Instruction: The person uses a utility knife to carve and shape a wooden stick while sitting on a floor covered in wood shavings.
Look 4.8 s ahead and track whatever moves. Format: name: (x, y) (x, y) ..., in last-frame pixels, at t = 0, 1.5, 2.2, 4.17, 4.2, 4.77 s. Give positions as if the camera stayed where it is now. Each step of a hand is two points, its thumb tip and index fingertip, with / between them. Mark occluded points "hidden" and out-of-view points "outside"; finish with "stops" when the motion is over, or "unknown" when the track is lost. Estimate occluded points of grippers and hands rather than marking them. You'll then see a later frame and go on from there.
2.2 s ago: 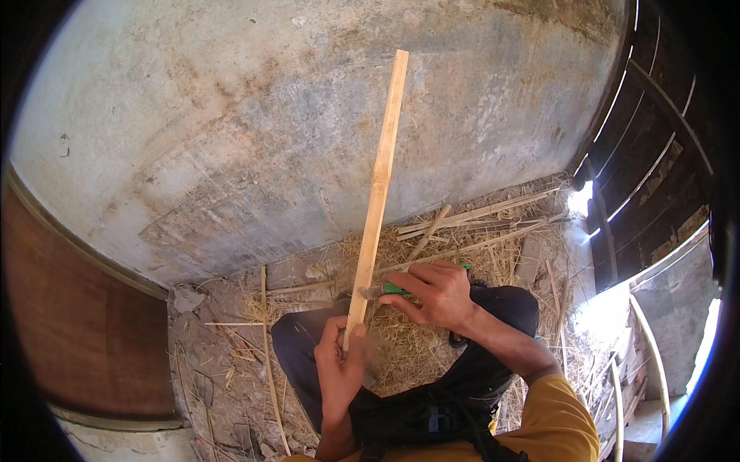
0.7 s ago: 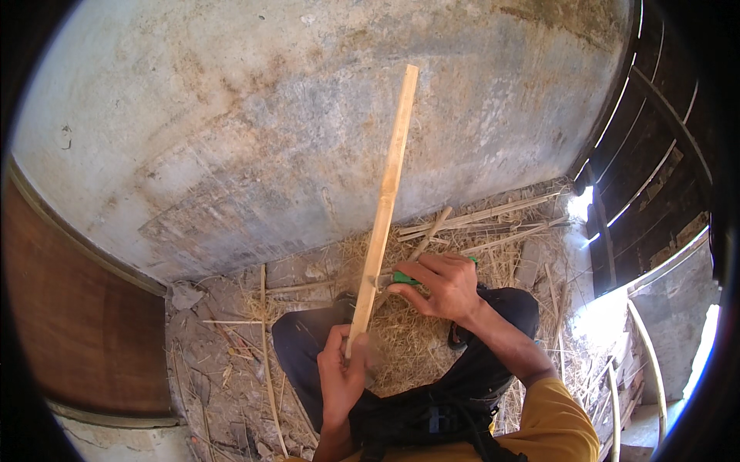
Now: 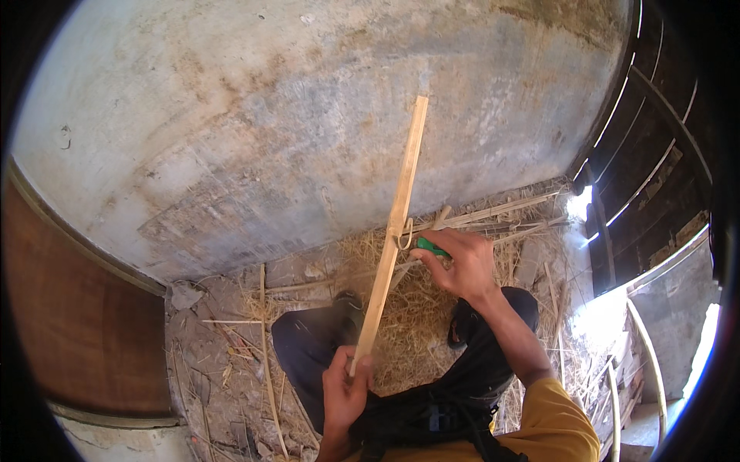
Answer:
flat bamboo stick: (394, 233) (406, 236) (412, 245) (405, 271) (404, 273) (396, 276)
green utility knife: (429, 245) (441, 248) (437, 244) (445, 254) (445, 256) (424, 274)
left hand: (366, 357)/(368, 357) (376, 345)/(373, 344) (378, 349)/(376, 349) (387, 333)/(394, 318) (388, 330)/(397, 315) (383, 323)/(391, 303)
right hand: (416, 250)/(424, 236) (423, 249)/(425, 230) (438, 249)/(431, 232) (413, 269)/(409, 260) (410, 272)/(407, 263) (411, 288)/(415, 264)

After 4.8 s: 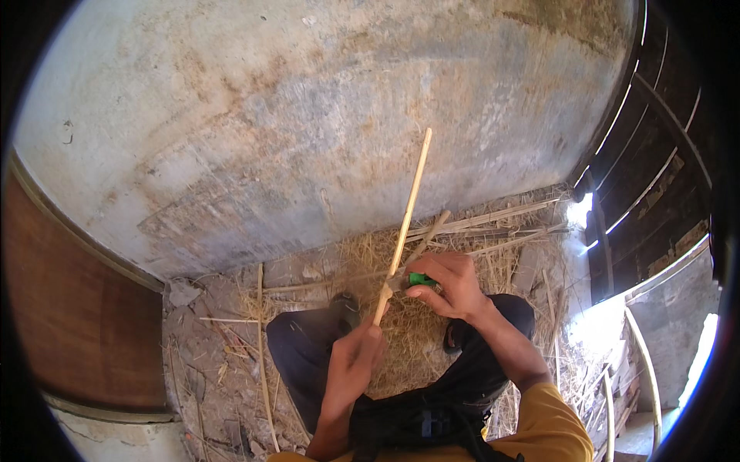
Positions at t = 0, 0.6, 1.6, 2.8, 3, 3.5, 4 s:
flat bamboo stick: (390, 281) (385, 285) (379, 303) (371, 323) (371, 322) (378, 322) (413, 361)
green utility knife: (417, 280) (414, 281) (416, 273) (433, 251) (431, 255) (438, 246) (506, 200)
left hand: (376, 327)/(384, 307) (366, 324)/(370, 337) (364, 342)/(365, 325) (353, 357)/(365, 372) (352, 355)/(365, 369) (357, 355)/(367, 371) (379, 386)/(378, 400)
right hand: (405, 293)/(410, 270) (400, 292)/(406, 269) (402, 282)/(411, 262) (414, 256)/(419, 243) (414, 263)/(417, 250) (421, 253)/(425, 238) (491, 187)/(492, 191)

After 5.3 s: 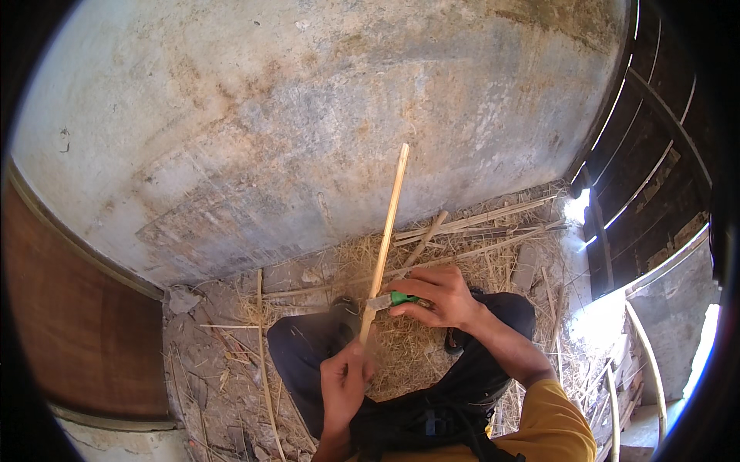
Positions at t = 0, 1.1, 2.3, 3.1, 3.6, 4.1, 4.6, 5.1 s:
flat bamboo stick: (371, 307) (369, 312) (374, 342) (383, 333) (379, 328) (363, 305) stops
green utility knife: (401, 298) (403, 287) (442, 233) (443, 247) (428, 252) (401, 296) stops
left hand: (357, 344)/(371, 331) (356, 350)/(369, 358) (357, 370)/(377, 384) (365, 354)/(388, 366) (375, 346)/(389, 346) (362, 331)/(377, 331) stops
right hand: (392, 316)/(390, 288) (393, 300)/(394, 274) (426, 236)/(425, 225) (417, 256)/(411, 255) (415, 262)/(413, 255) (392, 310)/(395, 287) (390, 306)/(392, 282) (390, 304)/(392, 279)

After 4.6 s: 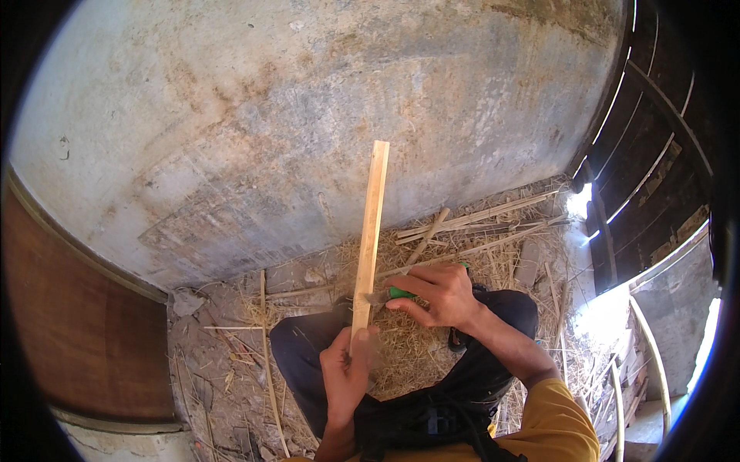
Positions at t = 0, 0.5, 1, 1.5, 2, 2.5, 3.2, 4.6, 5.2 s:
flat bamboo stick: (362, 306) (360, 308) (358, 314) (356, 318) (364, 333) (372, 349) stops
green utility knife: (400, 293) (399, 293) (396, 295) (394, 298) (411, 273) (439, 235) (434, 243) (438, 254) (441, 251)
left hand: (362, 332)/(376, 332) (362, 335)/(374, 335) (360, 340)/(372, 340) (358, 343)/(371, 350) (364, 359)/(375, 360) (373, 367)/(384, 374) (379, 349)/(391, 345) (377, 350)/(393, 349) (373, 352)/(393, 353)
right hand: (390, 305)/(391, 282) (389, 304)/(391, 279) (388, 305)/(391, 283) (385, 307)/(388, 287) (400, 279)/(406, 260) (424, 240)/(430, 228) (427, 248)/(418, 250) (424, 264)/(422, 243) (427, 260)/(426, 238)

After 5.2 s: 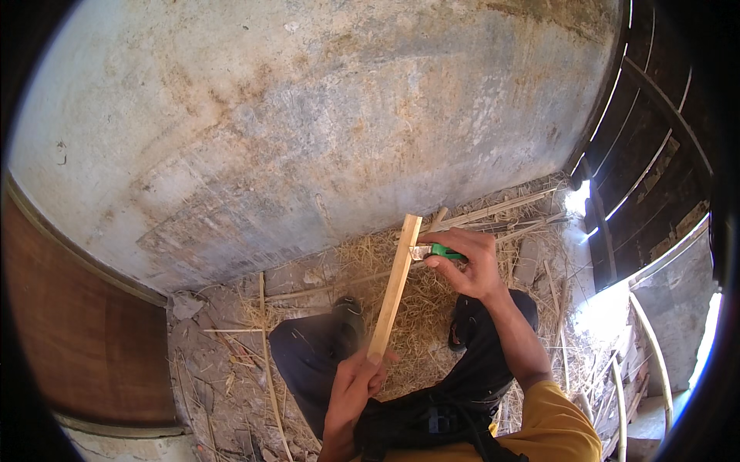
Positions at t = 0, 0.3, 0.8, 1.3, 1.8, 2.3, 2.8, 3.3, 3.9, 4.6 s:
flat bamboo stick: (376, 353) (374, 356) (374, 359) (358, 366) (368, 361) (370, 360) stops
green utility knife: (439, 251) (439, 249) (441, 248) (461, 235) (454, 253) stops
left hand: (373, 353)/(393, 354) (371, 356)/(392, 359) (371, 363)/(390, 371) (361, 362)/(376, 368) (371, 359)/(386, 362) (372, 359)/(386, 362) (373, 359)/(387, 363) stops
right hand: (426, 260)/(424, 238) (425, 259)/(425, 235) (435, 245)/(436, 225) (433, 238)/(431, 226) (414, 262)/(418, 246) (415, 260)/(418, 248) (416, 258)/(420, 247) (416, 258)/(422, 247) (418, 256)/(425, 249) (421, 258)/(425, 254)

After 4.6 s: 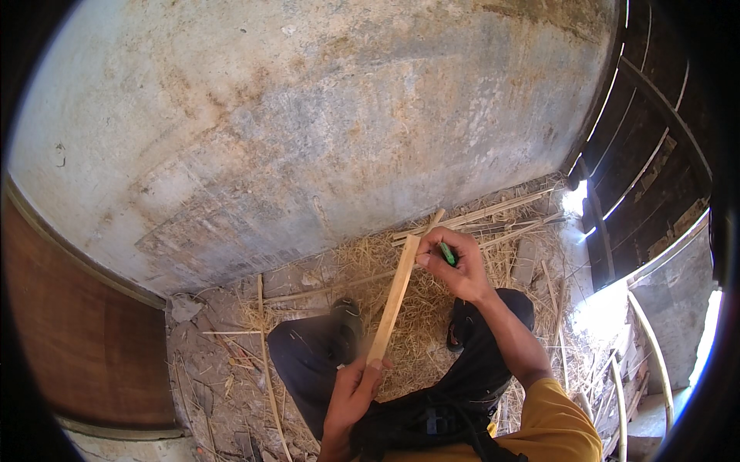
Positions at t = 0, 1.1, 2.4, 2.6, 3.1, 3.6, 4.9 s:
flat bamboo stick: (373, 363) (371, 362) (364, 352) (365, 349) (363, 346) (365, 345) (362, 356)
green utility knife: (447, 254) (468, 233) (428, 268) (415, 275) (403, 285) stops
left hand: (376, 361)/(389, 364) (372, 361)/(382, 370) (366, 353)/(379, 360) (368, 351)/(382, 350) (367, 348)/(381, 346) (367, 349)/(382, 349) (364, 358)/(378, 364)
right hand: (418, 259)/(422, 255) (443, 243)/(439, 236) (411, 284)/(407, 260) (402, 293)/(403, 272) (393, 302)/(393, 278) stops

